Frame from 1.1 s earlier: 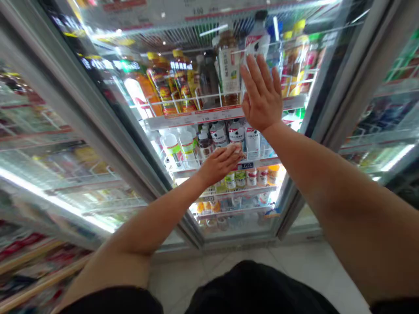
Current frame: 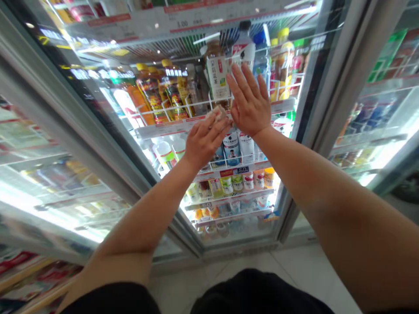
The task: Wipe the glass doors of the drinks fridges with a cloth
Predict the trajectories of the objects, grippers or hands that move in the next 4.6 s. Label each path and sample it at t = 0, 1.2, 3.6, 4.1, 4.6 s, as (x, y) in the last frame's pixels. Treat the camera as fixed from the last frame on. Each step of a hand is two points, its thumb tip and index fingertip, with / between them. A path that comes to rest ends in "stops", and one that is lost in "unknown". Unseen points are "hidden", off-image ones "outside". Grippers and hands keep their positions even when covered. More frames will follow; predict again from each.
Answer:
left hand: (219, 132)/(230, 121) (208, 134)/(208, 110) (195, 129)/(195, 97) stops
right hand: (233, 105)/(222, 77) (225, 124)/(210, 111) unknown

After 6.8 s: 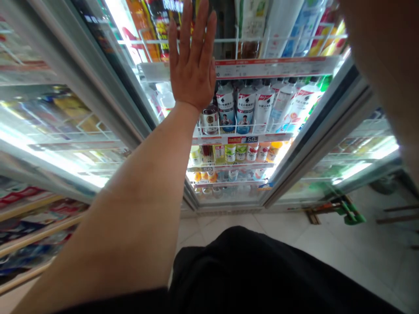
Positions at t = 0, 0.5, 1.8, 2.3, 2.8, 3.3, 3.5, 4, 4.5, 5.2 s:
crumpled beige cloth: (232, 47) (227, 19) (231, 58) (241, 30) (229, 83) outside outside outside outside outside
left hand: (212, 59)/(212, 18) (208, 61)/(211, 15) (212, 58)/(210, 16) (214, 61)/(211, 17) (206, 62)/(209, 24) (205, 65)/(212, 19) (204, 64)/(209, 18) (208, 63)/(211, 15) (186, 51)/(159, 1) (186, 52)/(163, 4)

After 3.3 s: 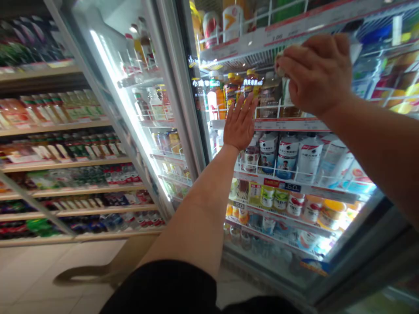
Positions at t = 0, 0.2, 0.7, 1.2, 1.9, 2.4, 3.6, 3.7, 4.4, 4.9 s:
crumpled beige cloth: (285, 61) (336, 20) (312, 38) (275, 76) (298, 41) (316, 24) (255, 132) (260, 116) (234, 52) (242, 77)
left hand: (250, 121)/(259, 97) (250, 120)/(257, 97) (251, 120)/(257, 97) (238, 114)/(230, 94) (238, 115)/(232, 94) (238, 114)/(232, 94) (238, 115)/(234, 94) (238, 115)/(234, 94) (237, 117)/(237, 95) (236, 121)/(235, 99)
right hand: (285, 75)/(269, 60) (328, 41)/outside (310, 49)/(303, 24) (278, 87)/(261, 73) (301, 56)/(294, 25) (304, 52)/(298, 21) (263, 141)/(246, 141) (266, 131)/(249, 127) (234, 66)/(225, 57) (243, 91)/(237, 77)

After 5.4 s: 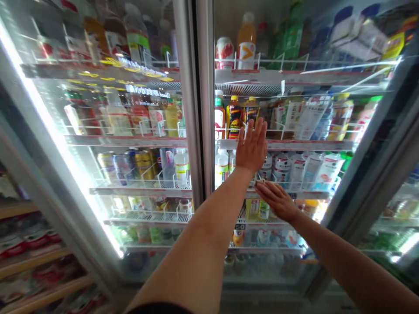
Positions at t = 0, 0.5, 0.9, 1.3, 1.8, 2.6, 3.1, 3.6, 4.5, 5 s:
crumpled beige cloth: (261, 187) (281, 142) (267, 182) (270, 168) (273, 108) (231, 138) (184, 94) (93, 131) (65, 104) (75, 100)
left hand: (264, 143)/(265, 123) (264, 143)/(264, 124) (263, 143)/(264, 122) (263, 142)/(264, 122) (263, 142)/(262, 124) (148, 144)/(145, 126) (107, 142)/(104, 123) (115, 157)/(93, 137) (76, 111)/(61, 89) (81, 108)/(72, 84)
right hand: (268, 197)/(256, 191) (281, 155)/(278, 144) (276, 190)/(267, 188) (279, 175)/(267, 176) (275, 121)/(264, 109) (237, 150)/(223, 145) (197, 108)/(170, 88) (105, 140)/(90, 138) (108, 132)/(106, 103) (110, 131)/(100, 102)

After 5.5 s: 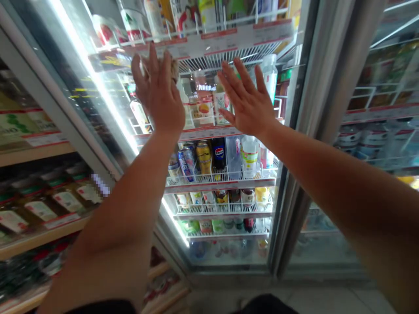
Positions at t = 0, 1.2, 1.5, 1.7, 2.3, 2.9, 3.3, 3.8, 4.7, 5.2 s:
crumpled beige cloth: (162, 70) (198, 83) (211, 82) (180, 57) (191, 81) (179, 102) (173, 105) (180, 94) (179, 109) (152, 118)
left hand: (167, 84)/(171, 55) (203, 97)/(213, 76) (210, 95)/(221, 66) (193, 83)/(195, 52) (197, 99)/(205, 69) (184, 116)/(190, 93) (179, 117)/(183, 95) (189, 114)/(193, 90) (188, 128)/(194, 108) (170, 139)/(166, 115)
right hand: (220, 111)/(211, 75) (222, 111)/(211, 76) (222, 109)/(212, 77) (222, 110)/(212, 74) (224, 110)/(218, 78) (224, 110)/(216, 79) (223, 110)/(216, 79) (226, 110)/(216, 78) (233, 105)/(220, 80) (234, 103)/(222, 81)

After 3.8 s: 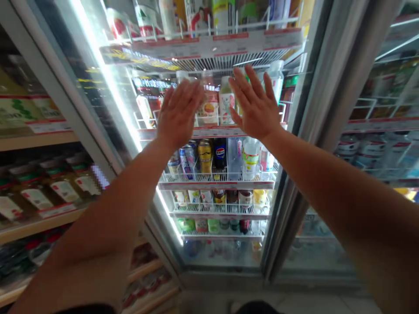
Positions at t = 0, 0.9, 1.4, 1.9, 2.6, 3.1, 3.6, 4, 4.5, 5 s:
crumpled beige cloth: (189, 92) (187, 107) (160, 113) (189, 115) (183, 123) (207, 141) (214, 163) (218, 168) (209, 169) (233, 137)
left hand: (196, 112)/(202, 89) (194, 126)/(201, 106) (175, 135)/(173, 112) (197, 135)/(201, 109) (195, 142)/(193, 121) (213, 156)/(216, 138) (209, 170)/(214, 154) (213, 175)/(222, 164) (205, 177)/(215, 166) (231, 151)/(225, 125)
right hand: (233, 111)/(225, 79) (240, 107)/(229, 81) (242, 105)/(231, 82) (242, 121)/(236, 100) (244, 123)/(237, 102) (243, 122)/(235, 103) (243, 124)/(236, 103) (242, 125)/(232, 103) (241, 125)/(235, 103) (232, 153)/(218, 140)

